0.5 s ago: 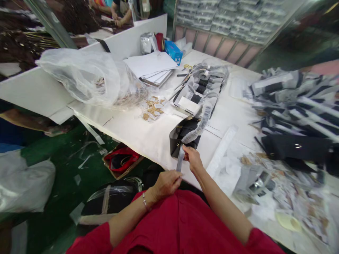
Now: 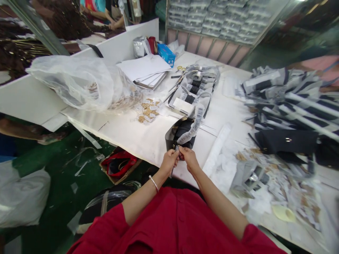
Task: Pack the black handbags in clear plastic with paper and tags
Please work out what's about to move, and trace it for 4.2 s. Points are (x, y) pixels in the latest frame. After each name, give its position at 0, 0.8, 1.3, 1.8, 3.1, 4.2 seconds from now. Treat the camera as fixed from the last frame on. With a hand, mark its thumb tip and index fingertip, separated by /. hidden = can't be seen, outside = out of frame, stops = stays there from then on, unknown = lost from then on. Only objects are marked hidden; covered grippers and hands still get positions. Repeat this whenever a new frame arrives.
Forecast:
piece of clear tape: hidden hidden (253, 206) hidden (176, 155) (178, 154)
right hand: (177, 146)/(179, 153) (250, 188)/(247, 188) (258, 195)/(251, 196) unknown

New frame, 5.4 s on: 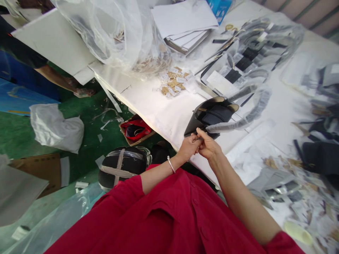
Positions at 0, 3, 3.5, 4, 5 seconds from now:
black handbag: (212, 118) (204, 121) (214, 113) (208, 111) (210, 111)
left hand: (202, 140)/(200, 145) (196, 105)/(207, 101) (197, 99)/(209, 91) (205, 94)/(210, 89) (189, 103)/(195, 89)
right hand: (197, 128)/(198, 138) (191, 136)/(205, 130) (211, 129)/(224, 131) (212, 133)/(224, 130) (216, 132)/(230, 127)

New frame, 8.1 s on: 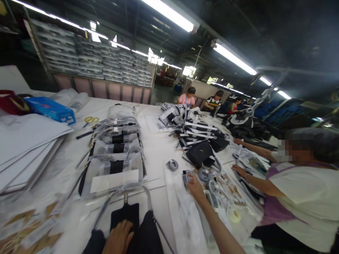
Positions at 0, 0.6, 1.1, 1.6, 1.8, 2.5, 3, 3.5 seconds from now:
coiled strap in plastic wrap: (190, 177) (148, 225) (163, 192) (157, 193) stops
right hand: (189, 182)/(188, 175) (139, 252)/(134, 237) (153, 207)/(156, 194) outside outside outside outside outside

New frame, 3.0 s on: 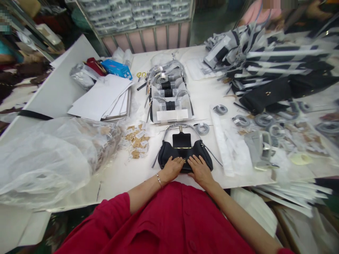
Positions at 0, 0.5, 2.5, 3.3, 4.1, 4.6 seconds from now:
black handbag: (184, 155) (183, 151) (182, 150) (180, 150) (186, 155) (181, 153)
white tissue paper sheet: hidden hidden (251, 213) outside (258, 143) (180, 148)
left hand: (178, 167)/(185, 161) (180, 166)/(183, 160) (179, 164)/(179, 156) (178, 164)/(175, 154) (180, 168)/(186, 159) (183, 171)/(183, 168)
right hand: (189, 171)/(187, 160) (187, 168)/(187, 159) (262, 224)/(266, 228) outside (251, 172)/(242, 172) (190, 163)/(184, 156)

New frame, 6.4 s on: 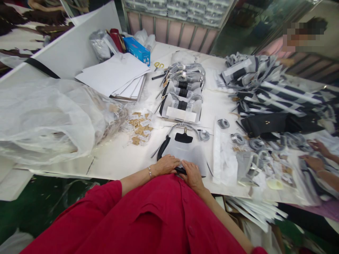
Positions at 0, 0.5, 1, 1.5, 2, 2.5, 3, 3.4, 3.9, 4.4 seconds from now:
white tissue paper sheet: (184, 152) (185, 151) (184, 144) (181, 144) (184, 148) (184, 150) (185, 152) stops
left hand: (177, 173)/(180, 165) (180, 165)/(181, 158) (178, 161)/(180, 155) (178, 160)/(179, 157) (179, 162)/(182, 160) (179, 164)/(181, 163) (181, 174)/(183, 161) (178, 169)/(179, 167) stops
right hand: (182, 173)/(180, 162) (189, 168)/(187, 165) (184, 158)/(183, 158) (183, 156)/(183, 157) (186, 164)/(187, 168) (181, 169)/(182, 158) (181, 170)/(181, 158) (180, 170)/(180, 162) (181, 170)/(180, 165) (180, 171)/(180, 168)

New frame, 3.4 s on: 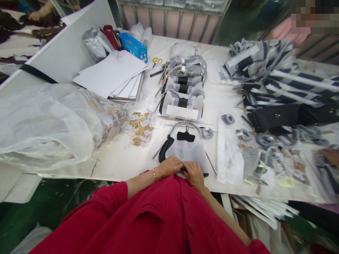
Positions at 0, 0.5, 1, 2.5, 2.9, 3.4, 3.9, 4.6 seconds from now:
left hand: (181, 169)/(181, 167) (180, 168)/(183, 167) (180, 168)/(181, 168) (182, 171)/(187, 167) (181, 155)/(183, 155) (184, 157)/(184, 146) (185, 151)/(179, 146) (183, 150)/(183, 145)
right hand: (183, 169)/(182, 162) (184, 170)/(182, 164) (182, 170)/(183, 168) (182, 153)/(180, 147) (183, 154)/(180, 147) (188, 153)/(188, 146) (187, 148)/(191, 151) (188, 147)/(192, 146)

